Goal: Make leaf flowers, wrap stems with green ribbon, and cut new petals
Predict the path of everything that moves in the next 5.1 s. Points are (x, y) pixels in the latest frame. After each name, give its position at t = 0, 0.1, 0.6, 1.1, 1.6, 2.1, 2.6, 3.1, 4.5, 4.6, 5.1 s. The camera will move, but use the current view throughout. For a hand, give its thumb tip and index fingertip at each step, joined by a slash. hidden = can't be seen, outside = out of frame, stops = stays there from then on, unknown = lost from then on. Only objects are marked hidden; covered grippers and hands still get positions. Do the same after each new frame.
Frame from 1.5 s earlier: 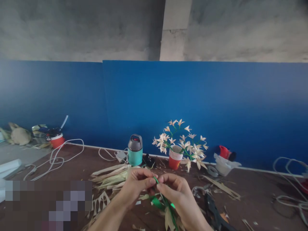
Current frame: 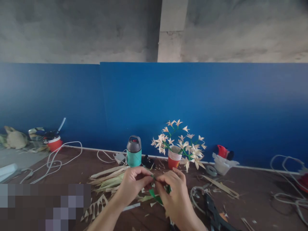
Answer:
corn husk flower sprig with green stem: (159, 186) (168, 211) (168, 213) (153, 181) (153, 182) (153, 179) (168, 210) (164, 212) (169, 213) (167, 213) (159, 184)
green satin ribbon: (155, 196) (154, 198) (149, 207) (150, 208) (148, 211) (150, 216) (152, 201) (152, 203) (153, 204) (153, 204) (150, 206)
left hand: (154, 178)/(151, 179) (155, 181)/(150, 181) (154, 183)/(149, 186) (155, 178)/(152, 183) (154, 180)/(150, 183) (154, 180)/(151, 182) (154, 181)/(151, 182) (152, 183)/(149, 185) (155, 182)/(151, 185) (156, 182)/(151, 186) (157, 177)/(153, 183)
right hand: (158, 182)/(157, 188) (155, 186)/(156, 189) (154, 189)/(154, 195) (160, 179)/(154, 184) (159, 179)/(154, 183) (161, 178)/(155, 182) (156, 185)/(155, 187) (154, 190)/(155, 192) (154, 186)/(155, 194) (154, 187)/(155, 195) (160, 180)/(156, 185)

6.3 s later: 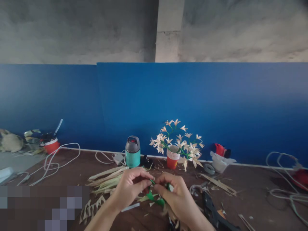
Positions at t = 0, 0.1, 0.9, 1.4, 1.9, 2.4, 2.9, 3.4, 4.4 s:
corn husk flower sprig with green stem: (168, 210) (168, 214) (152, 178) (179, 210) (163, 158) (186, 181) (182, 157) (169, 155) (160, 169)
green satin ribbon: (152, 197) (153, 200) (148, 199) (152, 209) (156, 204) (164, 214) (166, 217) (161, 224) outside
left hand: (152, 181)/(152, 181) (153, 184)/(151, 189) (151, 179)/(153, 179) (156, 184)/(153, 185) (150, 167)/(151, 174) (168, 196)/(167, 204) (163, 199)/(165, 217) (158, 193)/(156, 169) (172, 203)/(170, 209)
right hand: (154, 185)/(155, 189) (153, 189)/(154, 194) (160, 179)/(153, 182) (160, 185)/(159, 186) (188, 179)/(183, 182) (168, 196)/(164, 195) (175, 183)/(175, 191) (176, 189)/(187, 199) (179, 199)/(174, 199)

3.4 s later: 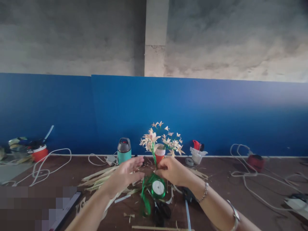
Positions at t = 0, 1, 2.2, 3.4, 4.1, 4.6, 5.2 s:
corn husk flower sprig with green stem: (153, 148) (147, 161) (141, 168) (142, 166) (156, 170) stops
green satin ribbon: (146, 196) (152, 212) (159, 206) (159, 207) (159, 191) (159, 191) (164, 189)
left hand: (143, 173)/(143, 158) (156, 186)/(155, 190) (153, 182)/(154, 187) (151, 183)/(157, 183) (152, 173)/(156, 177) (151, 171)/(154, 172) (153, 172)/(156, 174)
right hand: (157, 171)/(164, 177) (161, 181)/(157, 182) (159, 184)/(151, 181) (163, 177)/(160, 181) (166, 176)/(162, 175) (157, 178)/(159, 184) (169, 185)/(168, 188)

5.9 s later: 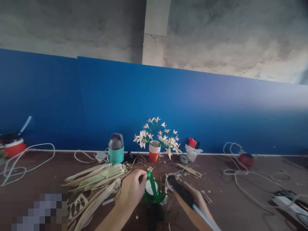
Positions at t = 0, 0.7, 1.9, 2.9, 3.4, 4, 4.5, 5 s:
corn husk flower sprig with green stem: (149, 172) (150, 177) (150, 177) stops
green satin ribbon: (154, 187) (155, 195) (156, 196) (155, 196) (155, 193) (159, 199) (156, 196) (157, 193)
black hot glue gun: (181, 191) (163, 189) (163, 189) (165, 189) (173, 183) (187, 175) (199, 180) (193, 199)
left hand: (144, 175)/(148, 177) (147, 177)/(151, 181) (147, 178)/(151, 182) (148, 178)/(151, 182) (147, 179)/(151, 181) (152, 187)/(156, 191) (148, 181)/(152, 184) (149, 180)/(153, 184)
right hand: (177, 193)/(174, 187) (163, 194)/(164, 198) (165, 195)/(167, 200) (165, 194)/(168, 199) (173, 190)/(171, 183) (185, 186)/(181, 181) (199, 191)/(192, 182) (167, 189)/(161, 184)

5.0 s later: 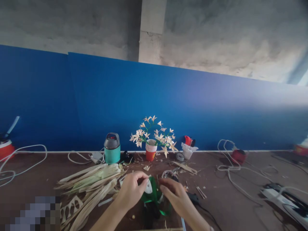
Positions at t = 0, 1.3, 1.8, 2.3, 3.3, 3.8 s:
corn husk flower sprig with green stem: (149, 177) (153, 185) (153, 187) (153, 186) (153, 187) (144, 180)
green satin ribbon: (154, 192) (161, 198) (160, 198) (161, 197) (166, 195) (153, 180)
left hand: (146, 179)/(150, 183) (149, 191)/(150, 194) (151, 192)/(150, 193) (151, 190)/(151, 193) (151, 191)/(151, 195) (144, 180)/(145, 182)
right hand: (163, 187)/(158, 182) (156, 176)/(155, 172) (152, 182)/(154, 188) unknown

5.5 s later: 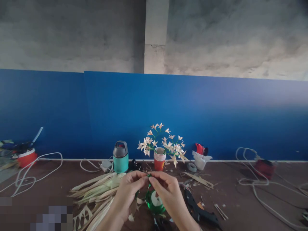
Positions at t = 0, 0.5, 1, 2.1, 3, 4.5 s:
corn husk flower sprig with green stem: (138, 194) (147, 184) (143, 206) (144, 211) (145, 212) (148, 210)
left hand: (150, 177)/(147, 179) (151, 179)/(153, 178) (143, 172)/(143, 175) (147, 174)/(146, 182) (143, 171)/(144, 180) (142, 169)/(142, 183)
right hand: (149, 178)/(147, 176) (154, 177)/(153, 180) (156, 174)/(158, 178) (155, 178)/(157, 181) (156, 178)/(157, 182) (158, 177)/(159, 182)

